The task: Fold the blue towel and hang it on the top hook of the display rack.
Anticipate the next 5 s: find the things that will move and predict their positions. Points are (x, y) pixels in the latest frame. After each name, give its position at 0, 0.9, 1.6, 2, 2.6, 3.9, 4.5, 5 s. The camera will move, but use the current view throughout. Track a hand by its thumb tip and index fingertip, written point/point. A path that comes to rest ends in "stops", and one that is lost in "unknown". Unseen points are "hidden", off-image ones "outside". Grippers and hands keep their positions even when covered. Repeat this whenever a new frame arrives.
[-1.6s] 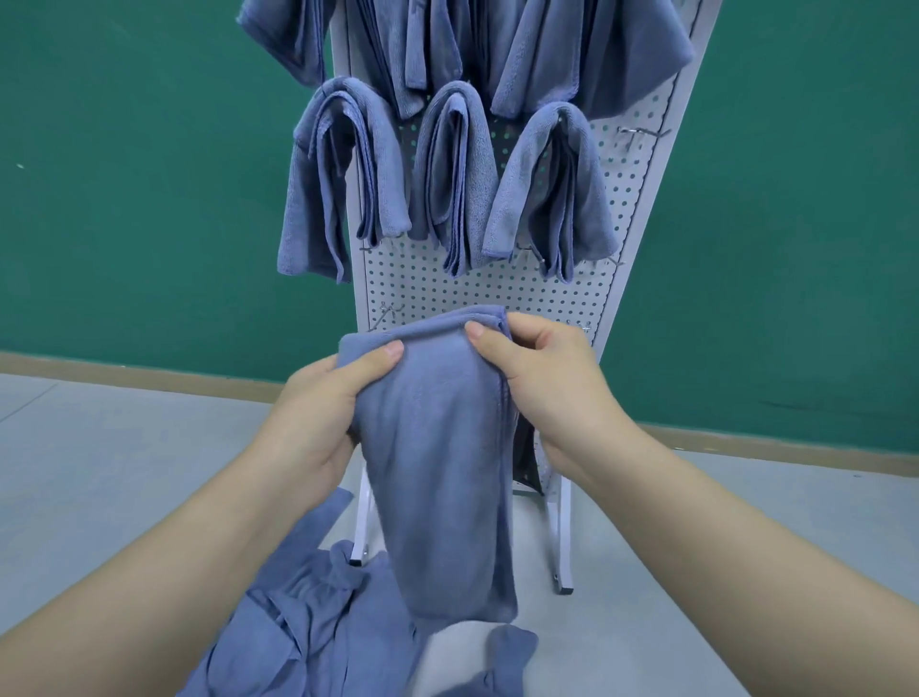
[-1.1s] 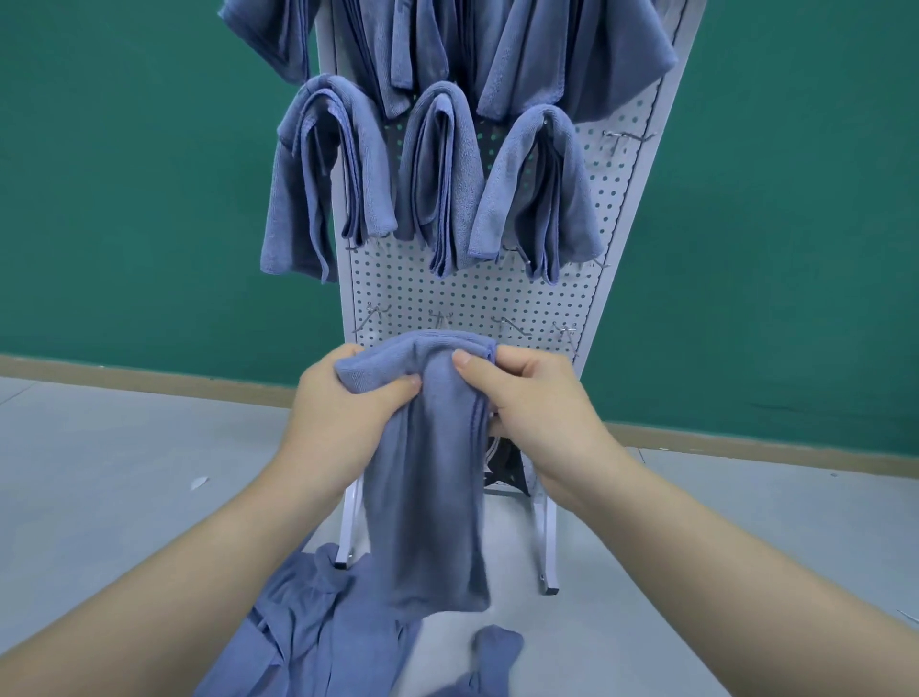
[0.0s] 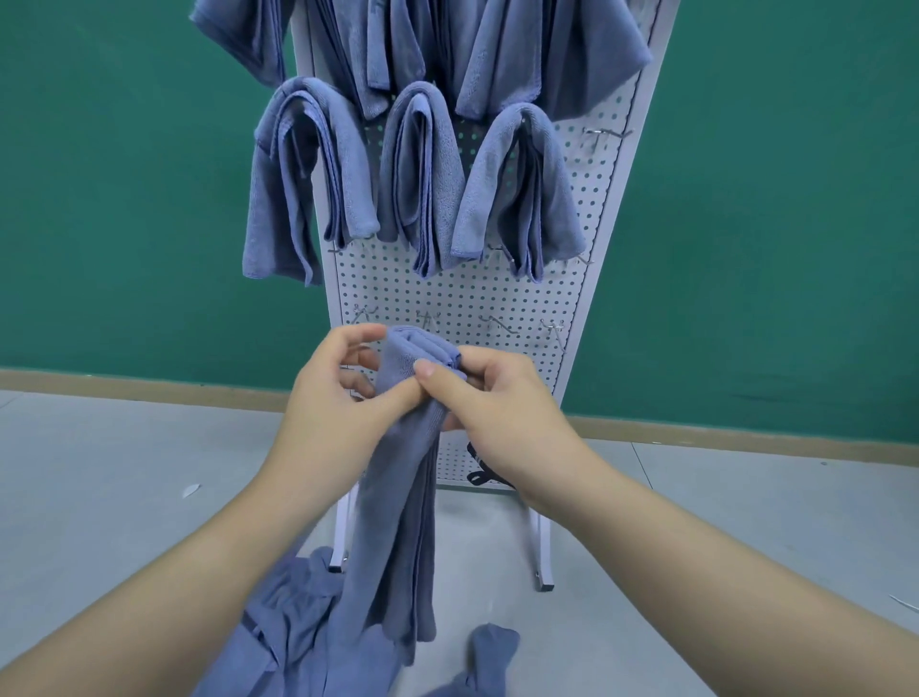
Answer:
blue towel: (398, 489) (402, 503) (370, 509) (403, 484) (406, 454) (485, 357) (455, 379) (396, 388)
left hand: (430, 376)/(396, 333) (404, 363)/(442, 360) (380, 343)/(402, 344) (376, 334)/(413, 354) (410, 344)/(432, 376) (439, 470)/(401, 470) (433, 422)/(440, 436) (419, 413)/(437, 393)
right hand: (416, 366)/(411, 383) (415, 352)/(397, 371) (391, 369)/(381, 389) (409, 353)/(400, 381) (422, 346)/(411, 359) (569, 250)/(557, 247) (452, 299)/(448, 320) (391, 376)/(407, 390)

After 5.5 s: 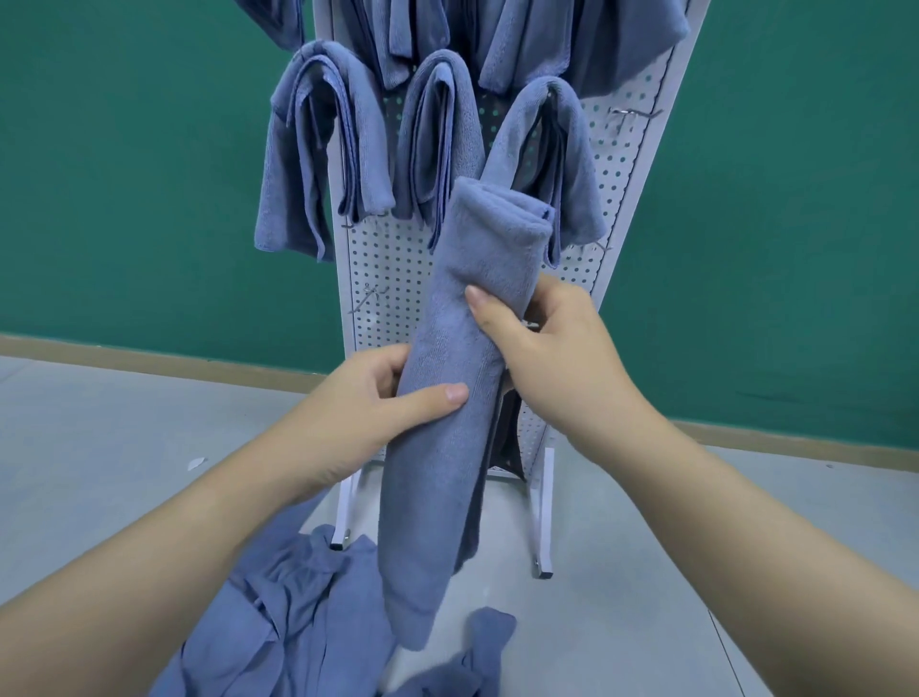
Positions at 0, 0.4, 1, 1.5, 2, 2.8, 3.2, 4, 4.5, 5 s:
blue towel: (452, 410) (422, 417) (454, 350) (475, 358) (612, 375) outside outside outside (705, 84) (705, 84)
left hand: (459, 390)/(470, 376) (449, 372)/(471, 342) (467, 387)/(465, 360) (462, 344)/(488, 323) (547, 330)/(524, 303) outside outside (623, 95)/(633, 91) (358, 508)/(369, 474) (343, 614)/(319, 599)
right hand: (473, 293)/(465, 309) (462, 304)/(453, 312) (532, 280)/(524, 292) (520, 394)/(513, 294) (593, 367)/(553, 309) outside outside (692, 125)/(704, 132) (523, 421)/(517, 421) (440, 585)/(439, 582)

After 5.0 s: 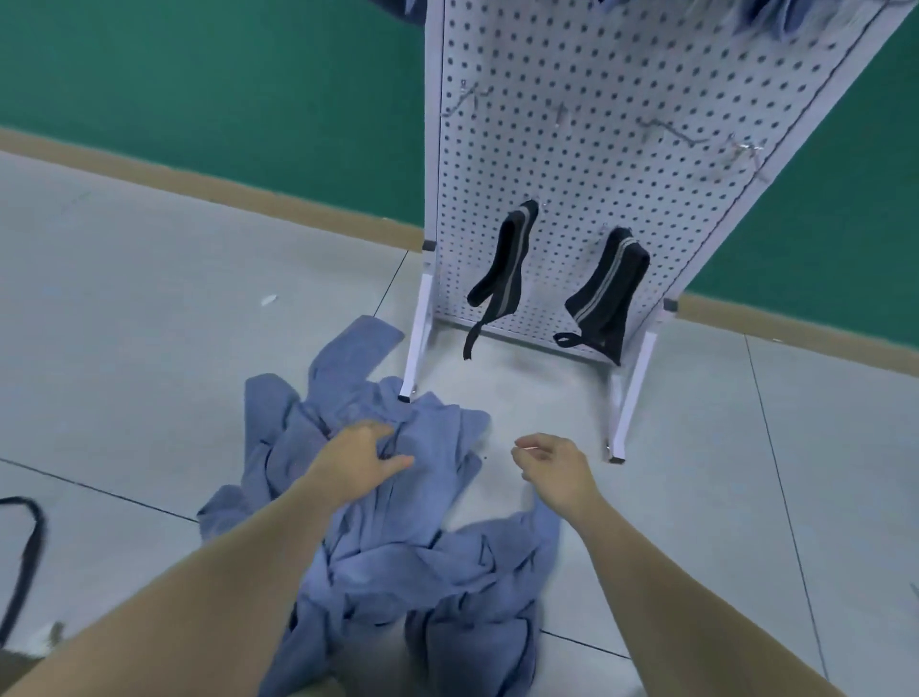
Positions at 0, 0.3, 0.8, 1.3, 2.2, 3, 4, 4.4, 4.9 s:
blue towel: (409, 481) (424, 472) (426, 467) (429, 471) (583, 349) (490, 379) (461, 364) (492, 360) (622, 392)
left hand: (413, 462)/(389, 443) (418, 455)/(412, 450) (420, 474)/(402, 456) (409, 497)/(402, 504) (507, 261)/(509, 216) (573, 207)/(561, 229) (507, 165)/(512, 192) (523, 261)/(541, 223) (580, 273)/(608, 249)
right hand: (513, 454)/(511, 450) (504, 454)/(502, 453) (507, 451)/(502, 451) (518, 508)/(512, 519) (612, 165)/(587, 218) (542, 312)/(575, 323) (475, 238)/(500, 280) (579, 209)/(522, 221) (642, 175)/(583, 222)

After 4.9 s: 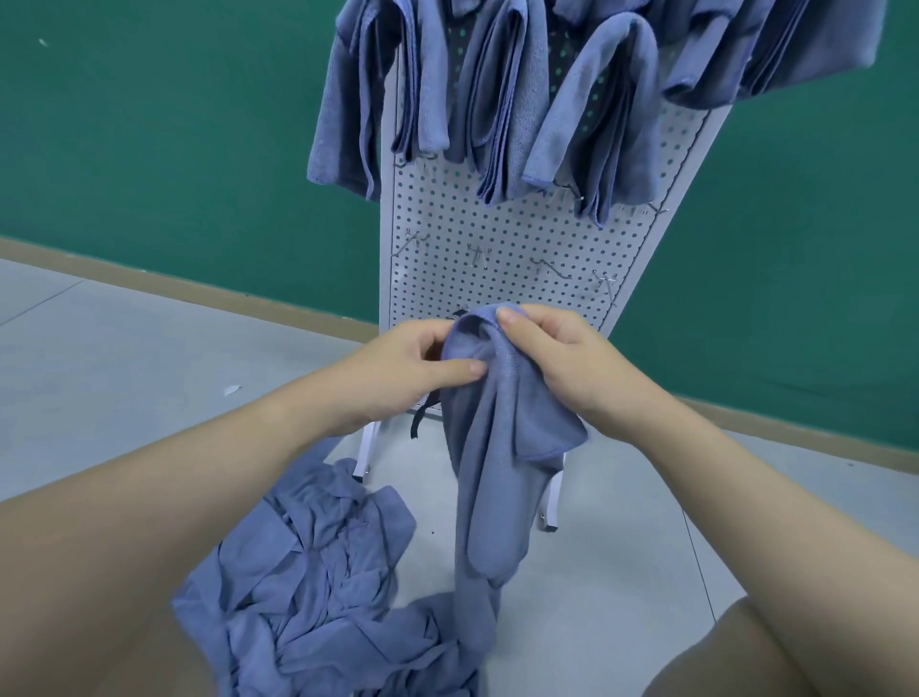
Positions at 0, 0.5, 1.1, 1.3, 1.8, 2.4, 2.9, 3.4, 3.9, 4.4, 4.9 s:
blue towel: (500, 446) (454, 444) (452, 447) (439, 478) (447, 446) (420, 389) (432, 397) (469, 376) (449, 387) (427, 377) (443, 379)
left hand: (475, 368)/(493, 353) (491, 412)/(463, 401) (475, 398)/(465, 392) (442, 458)/(394, 422) (428, 332)/(450, 344) (402, 288)/(425, 296) (384, 314)/(384, 331) (341, 280)/(360, 302) (344, 272)/(352, 292) (309, 260)/(306, 294) (327, 256)/(334, 271)
right hand: (503, 313)/(475, 337) (498, 386)/(514, 400) (472, 429)/(479, 403) (481, 438)/(501, 436) (490, 398)/(520, 390) (455, 418)/(467, 431) (532, 329)/(521, 336) (611, 303)/(598, 312) (565, 339)/(550, 349) (574, 325)/(579, 327) (579, 310)/(576, 314)

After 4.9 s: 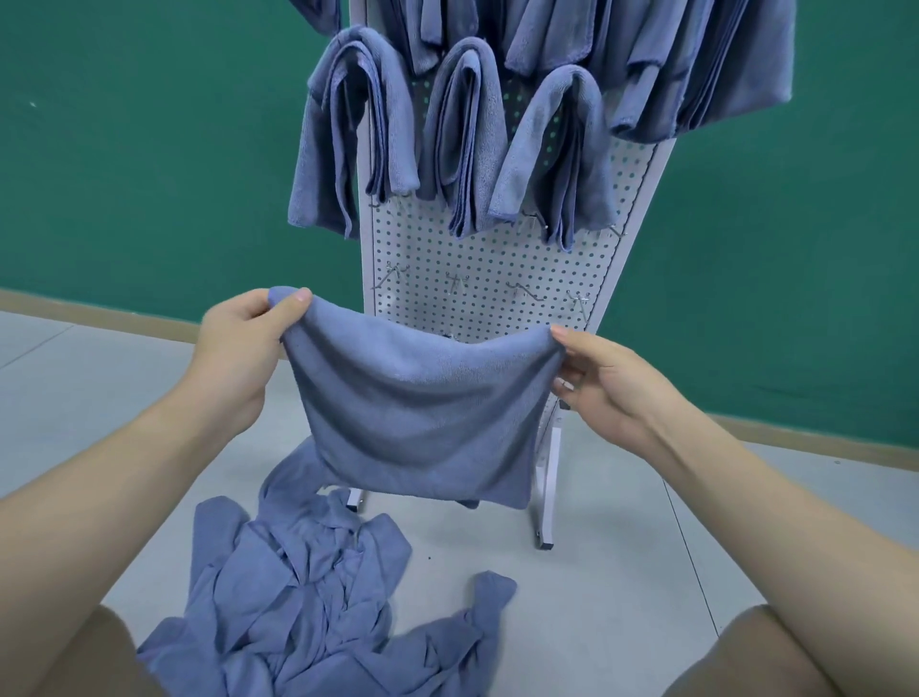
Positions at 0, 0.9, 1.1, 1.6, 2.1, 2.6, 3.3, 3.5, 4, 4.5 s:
blue towel: (424, 405) (418, 408) (429, 388) (426, 417) (589, 448) (442, 495) (490, 401) (499, 420) (513, 412) (510, 425)
left hand: (308, 295)/(316, 308) (306, 310)/(319, 322) (306, 311)/(317, 325) (288, 308)/(287, 314) (449, 410)/(438, 372) (490, 404)/(479, 393) (371, 360)/(372, 377) (417, 365)/(390, 361) (366, 446)/(431, 364) (369, 428)/(446, 365)
right hand: (548, 332)/(546, 335) (552, 346)/(552, 345) (566, 332)/(558, 331) (570, 335)/(560, 338) (531, 334)/(526, 337) (500, 344)/(491, 350) (609, 288)/(598, 285) (636, 284)/(625, 279) (646, 297)/(640, 294) (651, 301)/(639, 299)

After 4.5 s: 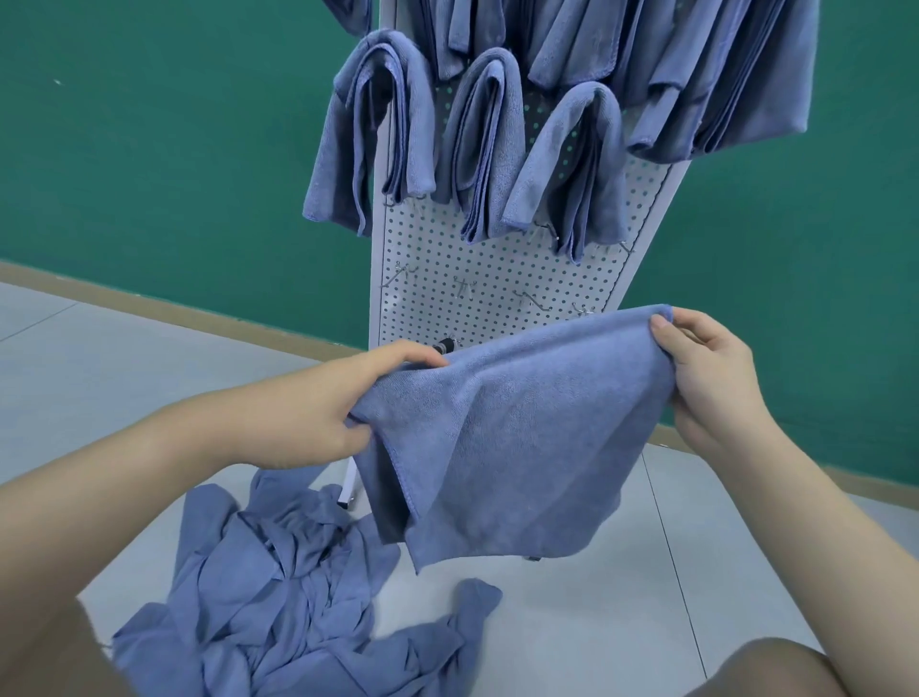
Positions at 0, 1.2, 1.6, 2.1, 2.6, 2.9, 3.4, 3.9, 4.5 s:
blue towel: (510, 431) (456, 384) (425, 480) (420, 478) (440, 459) (421, 449) (428, 453) (461, 446) (463, 408)
left hand: (370, 424)/(451, 367) (335, 300)/(369, 309) (361, 371)/(373, 381) (435, 372)/(428, 414) (431, 387)/(475, 346) (422, 421)/(472, 354) (433, 338)/(434, 318) (466, 355)/(490, 382) (445, 349)/(440, 328)
right hand: (657, 318)/(645, 315) (622, 333)/(625, 330) (516, 390)/(513, 396) (445, 388)/(442, 401) (453, 363)/(442, 376) (460, 348)/(454, 368) (460, 348)/(462, 365) (494, 314)/(492, 313) (532, 283)/(518, 324)

